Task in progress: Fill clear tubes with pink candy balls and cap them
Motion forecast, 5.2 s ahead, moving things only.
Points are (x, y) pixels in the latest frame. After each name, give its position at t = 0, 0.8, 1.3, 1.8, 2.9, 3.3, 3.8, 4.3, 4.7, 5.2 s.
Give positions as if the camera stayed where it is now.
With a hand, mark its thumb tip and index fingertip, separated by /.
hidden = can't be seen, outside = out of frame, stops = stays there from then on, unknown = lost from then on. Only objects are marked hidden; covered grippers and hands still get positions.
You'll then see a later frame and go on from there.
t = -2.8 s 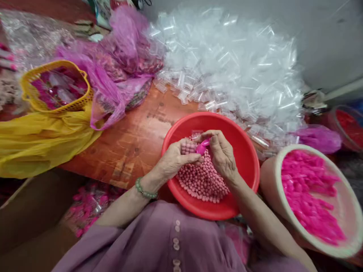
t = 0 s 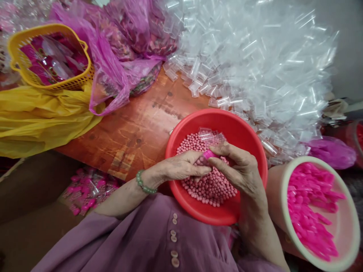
clear plastic candy tube: (199, 160) (198, 153) (195, 153) (198, 155) (196, 167) (195, 173) hidden hidden hidden hidden
pink plastic cap: (208, 155) (203, 146) (200, 146) (204, 149) (202, 157) (197, 162) hidden hidden hidden hidden
clear plastic candy tube: hidden hidden hidden hidden hidden hidden hidden hidden (203, 139) (182, 156)
left hand: (221, 172)/(205, 175) (216, 159)/(203, 170) (214, 159)/(203, 169) (218, 167)/(208, 167) (211, 134)/(213, 162) unknown
right hand: (209, 159)/(208, 155) (189, 164)/(201, 135) (189, 169)/(197, 136) (206, 153)/(204, 144) (192, 171)/(199, 146) (188, 176)/(191, 151) (207, 147)/(203, 134) (201, 141)/(200, 135) (202, 145)/(200, 139) (188, 163)/(182, 167)

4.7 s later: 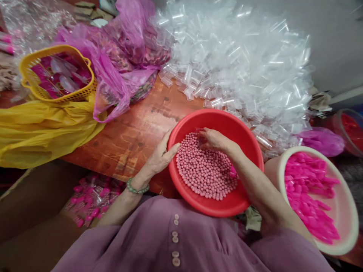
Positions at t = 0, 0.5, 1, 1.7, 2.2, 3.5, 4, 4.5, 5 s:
clear plastic candy tube: (201, 138) (183, 155) (191, 163) (206, 157) (203, 154) (207, 159) (206, 166) stops
pink plastic cap: hidden (233, 167) (233, 167) (233, 167) (233, 167) (233, 167) (231, 163) (215, 169) (215, 165)
left hand: (181, 145)/(179, 129) (181, 143)/(181, 129) (183, 146)/(179, 127) (211, 164)/(211, 155) (212, 161)/(209, 154) (214, 166)/(214, 157) (215, 171)/(214, 166) (211, 172)/(215, 167) (212, 174)/(217, 168)
right hand: (200, 144)/(199, 139) (189, 162)/(183, 166) (189, 177)/(183, 167) (208, 170)/(199, 151) (215, 163)/(215, 156) (232, 153)/(231, 151) (231, 171)/(230, 165) (212, 171)/(210, 165) (212, 169)/(208, 159)

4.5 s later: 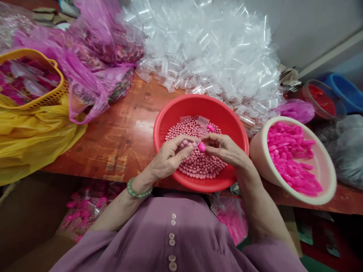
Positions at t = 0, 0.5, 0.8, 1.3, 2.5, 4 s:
pink plastic cap: (202, 147) (200, 142) (200, 138) (197, 123) (184, 128) (185, 132)
left hand: (196, 146)/(200, 143) (197, 149)/(202, 144) (194, 144)/(199, 142) (198, 148)/(201, 144) (195, 136)/(195, 141) (198, 142)/(194, 149)
right hand: (198, 149)/(197, 146) (199, 147)/(194, 140) (199, 141)/(195, 137) (205, 126)/(200, 119) (179, 154)/(185, 124) (193, 139)/(190, 131)

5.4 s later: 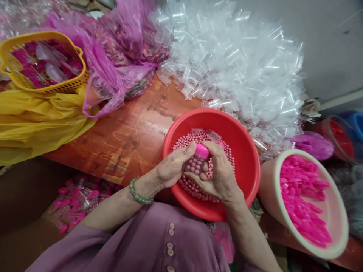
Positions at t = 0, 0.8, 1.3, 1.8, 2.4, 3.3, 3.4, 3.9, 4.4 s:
pink plastic cap: (201, 150) (196, 155) hidden hidden hidden hidden hidden hidden hidden
clear plastic candy tube: (214, 138) (214, 138) (208, 138) (203, 138) (194, 153) (187, 142) (183, 147) (185, 168) (200, 168)
left hand: (200, 139)/(207, 165) (198, 144)/(198, 153) unknown
right hand: (188, 170)/(201, 142) (196, 170)/(196, 147) (210, 137)/(208, 134) (196, 137)/(199, 138) (192, 160)/(188, 156) (193, 138)/(190, 140) (187, 145)/(184, 148) (192, 174)/(179, 175) (200, 181)/(195, 172)

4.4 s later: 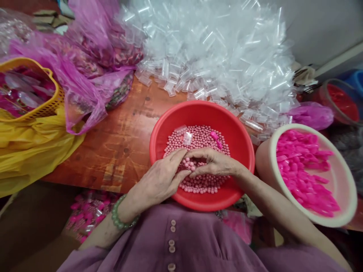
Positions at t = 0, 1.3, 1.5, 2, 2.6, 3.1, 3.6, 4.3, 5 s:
clear plastic candy tube: (188, 163) (184, 155) (192, 161) (204, 165) (195, 161) (197, 160) (188, 156) (182, 164) (181, 164)
pink plastic cap: (216, 139) (213, 133) (215, 138) (222, 145) (201, 152) (207, 153) (203, 149) (192, 153) (198, 154)
left hand: (188, 170)/(194, 153) (190, 161)/(193, 155) (193, 165)/(197, 163) (205, 167)/(202, 164) (203, 165)/(198, 167) (203, 166)/(203, 158) (199, 156)/(195, 150) (203, 167)/(200, 161) (197, 153)/(195, 160)
right hand: (190, 177)/(185, 169) (212, 135)/(213, 132) (209, 134)/(207, 129) (221, 150)/(216, 138) (201, 157)/(199, 153) (209, 156)/(205, 152) (205, 153)/(203, 144) (195, 161)/(190, 155) (201, 158)/(203, 137)

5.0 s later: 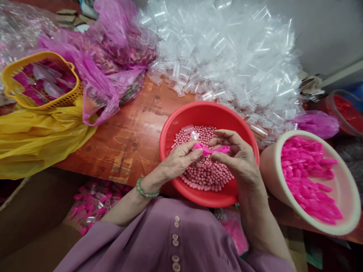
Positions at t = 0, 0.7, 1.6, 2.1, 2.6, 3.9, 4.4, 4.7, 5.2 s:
clear plastic candy tube: (195, 155) (196, 158) (194, 160) (108, 197) hidden hidden hidden hidden hidden
pink plastic cap: (208, 150) (199, 145) (194, 145) (116, 188) hidden hidden hidden hidden hidden
clear plastic candy tube: (191, 131) (191, 131) (191, 131) (191, 131) (191, 133) (195, 134) (182, 139) (184, 143) (189, 152)
red plastic basin of pink candy balls: (209, 154) (209, 154) (209, 154) (209, 154) (209, 154) (208, 151) (206, 151) (204, 147) (208, 150)
left hand: (208, 148)/(204, 156) (206, 152)/(208, 154) (202, 145)/(204, 154) (121, 188)/(125, 187) (130, 185)/(133, 179) (195, 170)/(193, 170) (192, 168)/(193, 170) (190, 164)/(190, 170) (184, 157)/(185, 133)
right hand: (210, 153)/(213, 134) (187, 164)/(196, 134) (187, 164)/(192, 138) (193, 134)/(193, 128) (191, 137)/(189, 131) (199, 134)/(195, 133) (184, 138)/(183, 141) (184, 161)/(181, 167) (190, 162)/(182, 151)

